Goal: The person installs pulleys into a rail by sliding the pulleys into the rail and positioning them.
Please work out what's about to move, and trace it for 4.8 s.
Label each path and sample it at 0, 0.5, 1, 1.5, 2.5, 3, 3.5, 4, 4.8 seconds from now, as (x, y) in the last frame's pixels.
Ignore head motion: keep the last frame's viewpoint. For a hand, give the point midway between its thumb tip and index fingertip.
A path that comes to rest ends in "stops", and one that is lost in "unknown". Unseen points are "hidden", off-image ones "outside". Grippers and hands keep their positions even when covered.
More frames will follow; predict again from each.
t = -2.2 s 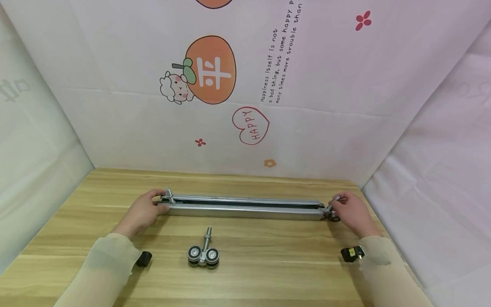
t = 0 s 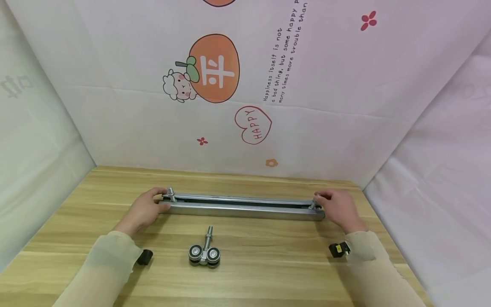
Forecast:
metal pulley with black wheels and bolt: (312, 205) (300, 205) (284, 204) (268, 203) (241, 201) (237, 201) stops
right hand: (321, 194) (307, 194) (290, 195) (273, 194) (244, 194) (239, 194) (226, 197) (219, 225) (211, 225)

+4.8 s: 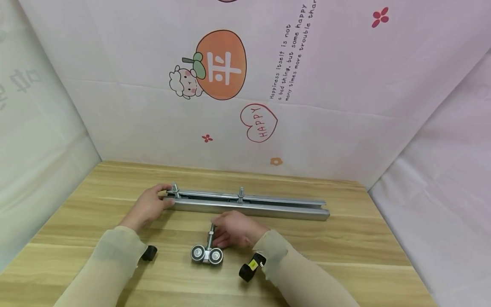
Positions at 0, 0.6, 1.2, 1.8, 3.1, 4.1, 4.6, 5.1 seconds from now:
metal pulley with black wheels and bolt: (208, 251) (207, 254) (213, 247) (212, 251) (268, 238) (300, 229) (310, 228) (327, 228)
right hand: (215, 223) (212, 226) (215, 227) (217, 243) (275, 229) (309, 220) (320, 219) (336, 220)

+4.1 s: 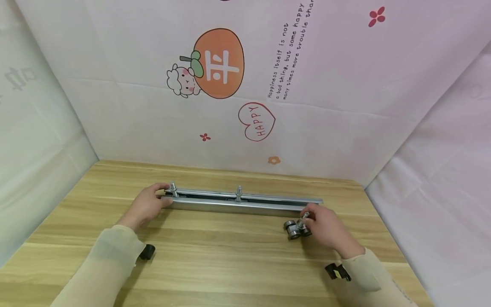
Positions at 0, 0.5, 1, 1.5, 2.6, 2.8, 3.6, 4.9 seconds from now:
metal pulley with black wheels and bolt: (298, 227) (308, 227) (324, 226) (337, 225) (340, 213) (337, 211) (333, 209) (317, 203)
right hand: (306, 218) (317, 217) (333, 218) (347, 216) (351, 201) (347, 200) (340, 198) (322, 197)

